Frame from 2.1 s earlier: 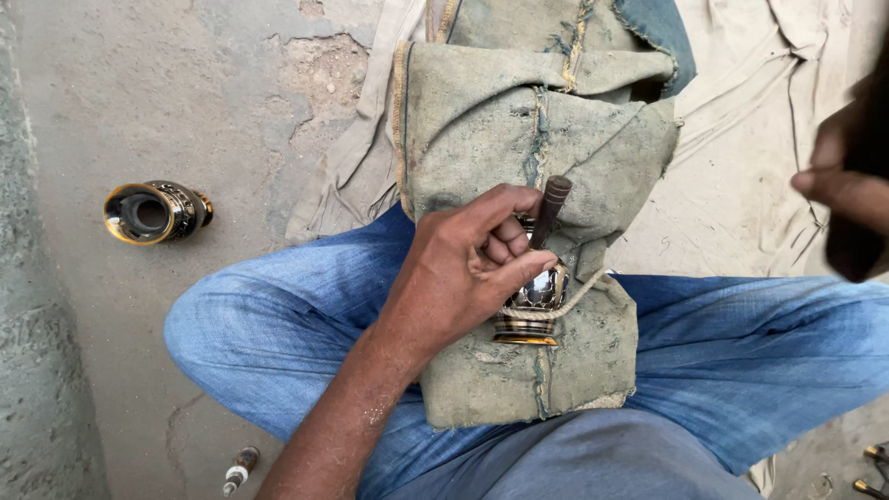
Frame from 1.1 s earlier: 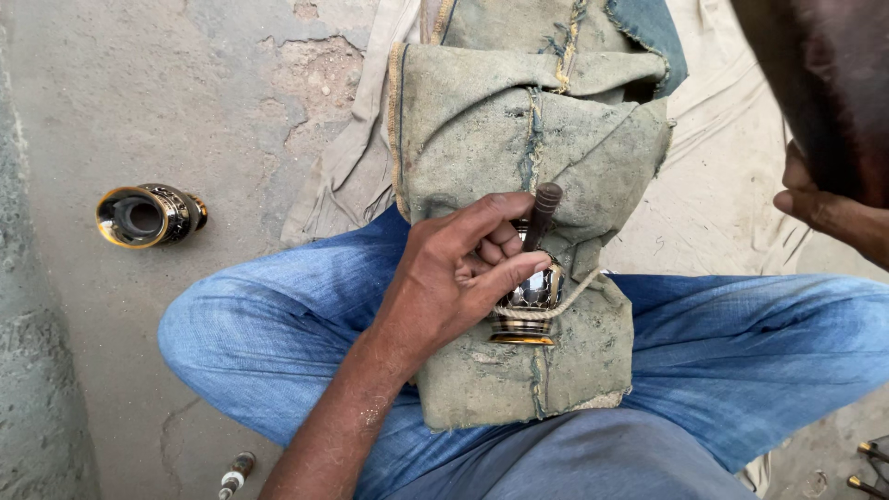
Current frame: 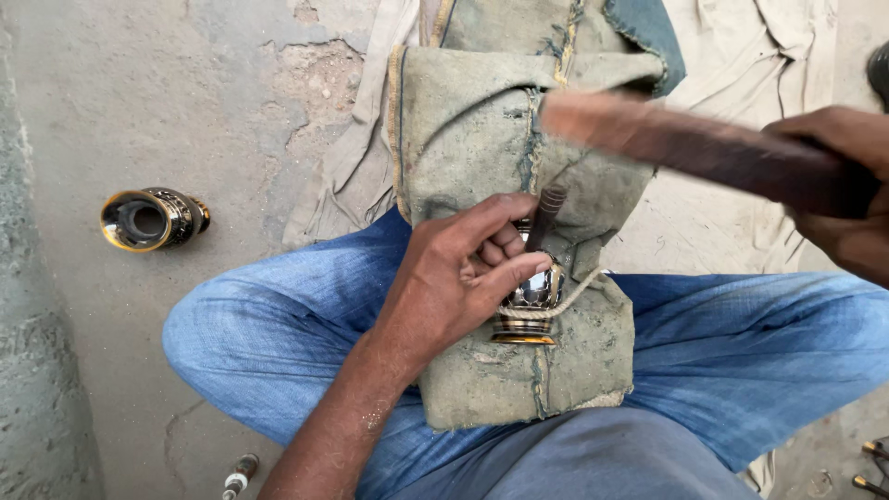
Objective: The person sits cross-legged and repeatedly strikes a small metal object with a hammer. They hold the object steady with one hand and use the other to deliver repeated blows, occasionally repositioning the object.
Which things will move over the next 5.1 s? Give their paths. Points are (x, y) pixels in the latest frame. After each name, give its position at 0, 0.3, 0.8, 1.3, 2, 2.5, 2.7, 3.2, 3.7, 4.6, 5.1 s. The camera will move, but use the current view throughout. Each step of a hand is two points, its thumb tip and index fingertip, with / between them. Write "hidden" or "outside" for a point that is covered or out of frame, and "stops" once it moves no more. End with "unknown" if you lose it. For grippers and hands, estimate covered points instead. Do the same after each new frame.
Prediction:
dark wooden mallet stick: (711, 150) (804, 97) (774, 92) (697, 181) (854, 176) (854, 273) (822, 95) (698, 150) (807, 80) (719, 147) (778, 92)
dark metal chisel: (545, 221) (536, 220) (534, 222) (535, 228) (539, 220) (514, 236) (511, 237) (506, 239) (512, 245) (523, 246) (527, 233)
left hand: (542, 269)/(534, 206) (539, 268)/(532, 202) (535, 270)/(529, 208) (534, 275)/(526, 212) (543, 267)/(534, 206) (528, 280)/(512, 222) (524, 283)/(510, 234) (520, 281)/(494, 216) (524, 289)/(503, 228) (527, 292)/(514, 225) (538, 278)/(525, 232)
right hand: (782, 204)/(784, 148) (758, 211)/(789, 201) (759, 199)/(778, 179) (767, 215)/(771, 172) (781, 190)/(817, 190) (774, 177)/(808, 176) (758, 203)/(796, 198) (754, 187)/(790, 182) (759, 185)/(793, 181) (765, 202)/(799, 198) (782, 203)/(805, 183)

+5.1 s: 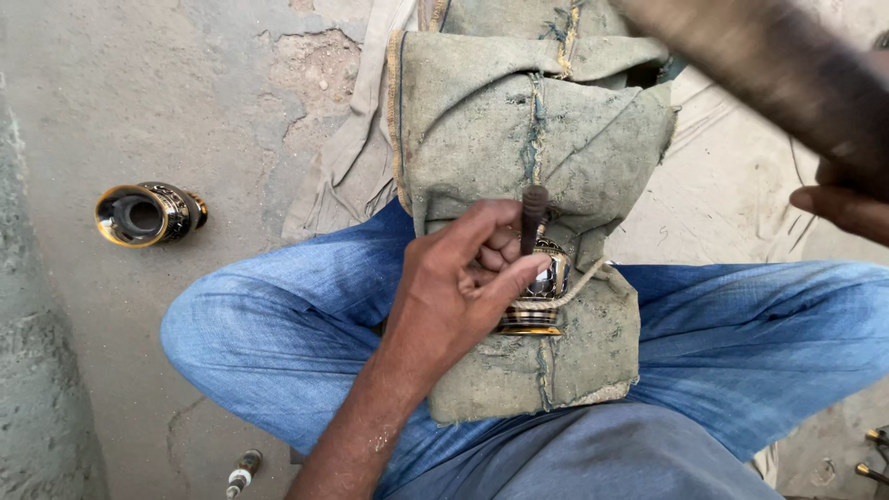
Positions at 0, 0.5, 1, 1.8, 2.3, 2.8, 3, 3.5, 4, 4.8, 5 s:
dark wooden mallet stick: (785, 76) (816, 70) (869, 67) (875, 68) (865, 74) (850, 128) (841, 159) (819, 238) (652, 280) (741, 218) (711, 201)
dark metal chisel: (531, 222) (546, 224) (538, 220) (541, 217) (541, 221) (549, 234) (549, 228) (340, 249) (427, 234) (558, 217) (560, 222)
left hand: (543, 268)/(528, 221) (548, 271)/(536, 211) (546, 270)/(532, 214) (550, 266)/(538, 209) (551, 269)/(536, 213) (552, 276)/(542, 210) (549, 277)/(539, 211) (384, 277)/(348, 254) (457, 269)/(437, 242) (561, 266)/(552, 205) (567, 267)/(555, 214)
right hand: (789, 190)/(812, 169) (777, 189)/(802, 169) (782, 200)/(805, 178) (782, 191)/(805, 168) (786, 211)/(808, 187) unknown

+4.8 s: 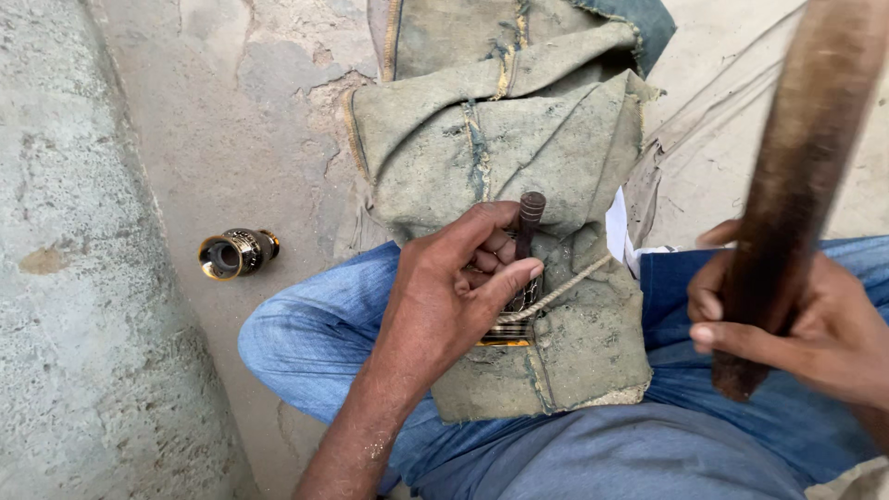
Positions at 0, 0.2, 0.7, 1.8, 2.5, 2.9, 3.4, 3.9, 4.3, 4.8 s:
dark wooden mallet stick: (792, 187) (762, 167) (711, 124) (656, 190) (646, 175) (648, 186) (658, 145) (721, 125) (652, 140) (680, 150)
right hand: (702, 325)/(713, 260) (716, 300)/(733, 263) (748, 212)/(743, 164) (748, 212)/(712, 163) (737, 212)/(708, 161) (732, 211)/(707, 169) (729, 199)/(707, 153) (734, 203)/(721, 151) (722, 205)/(702, 150) (732, 217)/(700, 166)

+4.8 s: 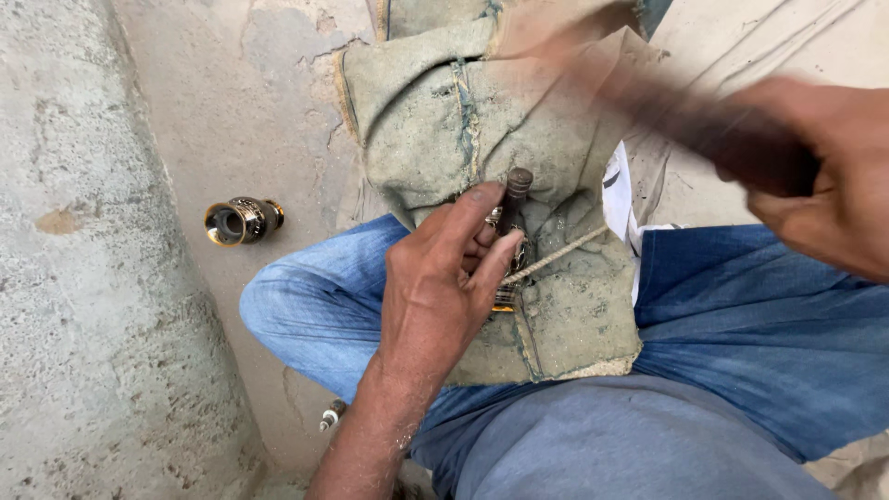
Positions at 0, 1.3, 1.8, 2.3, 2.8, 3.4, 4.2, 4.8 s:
dark wooden mallet stick: (681, 114) (789, 92) (701, 196) (859, 149) (719, 92) (728, 140) (795, 77) (686, 139)
dark metal chisel: (513, 201) (524, 213) (531, 227) (498, 209) (518, 198) (526, 202) (512, 182) (529, 182)
left hand: (518, 242)/(496, 186) (524, 251)/(510, 193) (528, 260)/(525, 203) (516, 247)/(493, 194) (526, 242)/(506, 188) (528, 243)/(517, 186) (519, 228)/(505, 162) (529, 233)/(524, 164)
right hand: (732, 185)/(700, 131) (781, 214)/(772, 151) (759, 211)/(777, 163) (775, 175)/(824, 73) (744, 197)/(755, 120) (758, 223)/(754, 151) (746, 208)/(777, 122) (746, 207)/(716, 126)

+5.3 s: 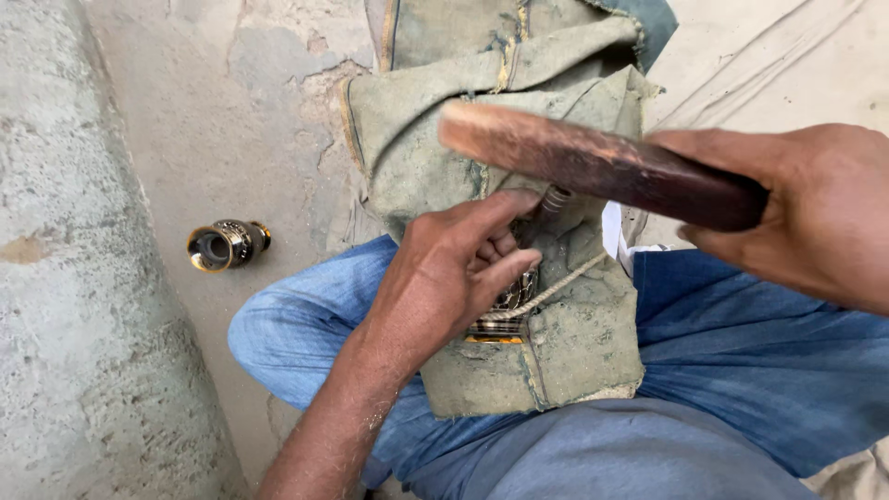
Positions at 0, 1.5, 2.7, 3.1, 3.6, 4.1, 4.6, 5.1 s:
dark wooden mallet stick: (608, 164) (792, 105) (738, 136) (711, 197) (730, 187) (728, 177) (799, 136) (785, 149)
dark metal chisel: (546, 212) (528, 207) (540, 216) (541, 223) (543, 219) (545, 216) (540, 215) (440, 226)
left hand: (536, 262)/(537, 198) (524, 256)/(519, 192) (537, 265)/(529, 204) (537, 268)/(532, 209) (538, 270)/(536, 206) (540, 264)/(541, 204) (536, 264)/(534, 207) (483, 274)/(454, 220)
right hand: (685, 229)/(666, 144) (739, 223)/(757, 202) (758, 243)/(761, 186) (760, 263)/(759, 180) (760, 252)/(758, 214) (734, 212)/(731, 216) (747, 241)/(776, 200) (744, 240)/(762, 194)

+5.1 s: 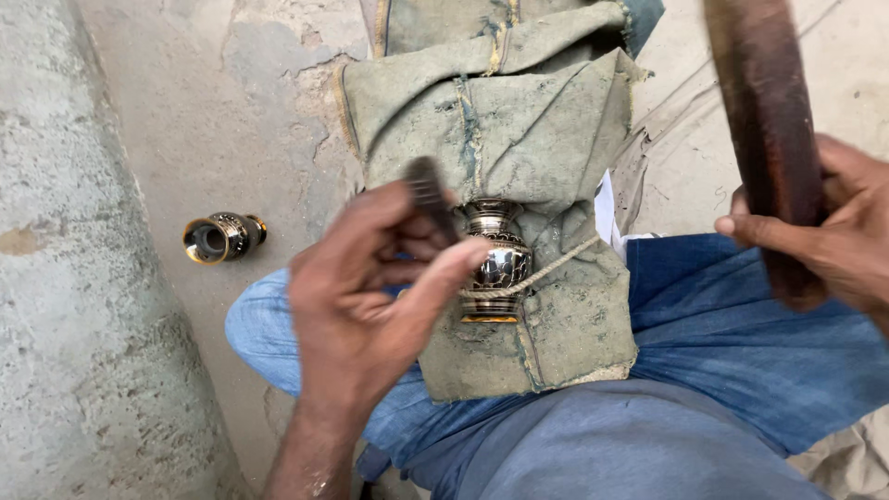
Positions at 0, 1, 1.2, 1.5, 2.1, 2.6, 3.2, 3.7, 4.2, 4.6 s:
dark wooden mallet stick: (771, 132) (838, 133) (718, 154) (748, 128) (787, 129) (748, 215) (612, 220) (601, 221) (596, 227) (594, 223)
dark metal chisel: (433, 201) (528, 195) (536, 194) (540, 196) (548, 201) (379, 247) hidden hidden hidden hidden
left hand: (476, 248)/(447, 195) (533, 243)/(524, 183) (531, 246)/(528, 183) (531, 245)/(531, 183) (538, 247)/(542, 184) (413, 258)/(407, 235) (511, 316)/(497, 211) (507, 311)/(461, 212) (504, 320)/(497, 218) (518, 306)/(472, 210)
right hand: (733, 222)/(750, 176) (755, 244)/(778, 215) (761, 227)/(764, 143) (756, 223)/(767, 129) (762, 252)/(784, 217) (698, 312)/(695, 233) (582, 301)/(588, 233) (581, 307)/(577, 248) (573, 305)/(576, 234) (572, 299)/(573, 237)

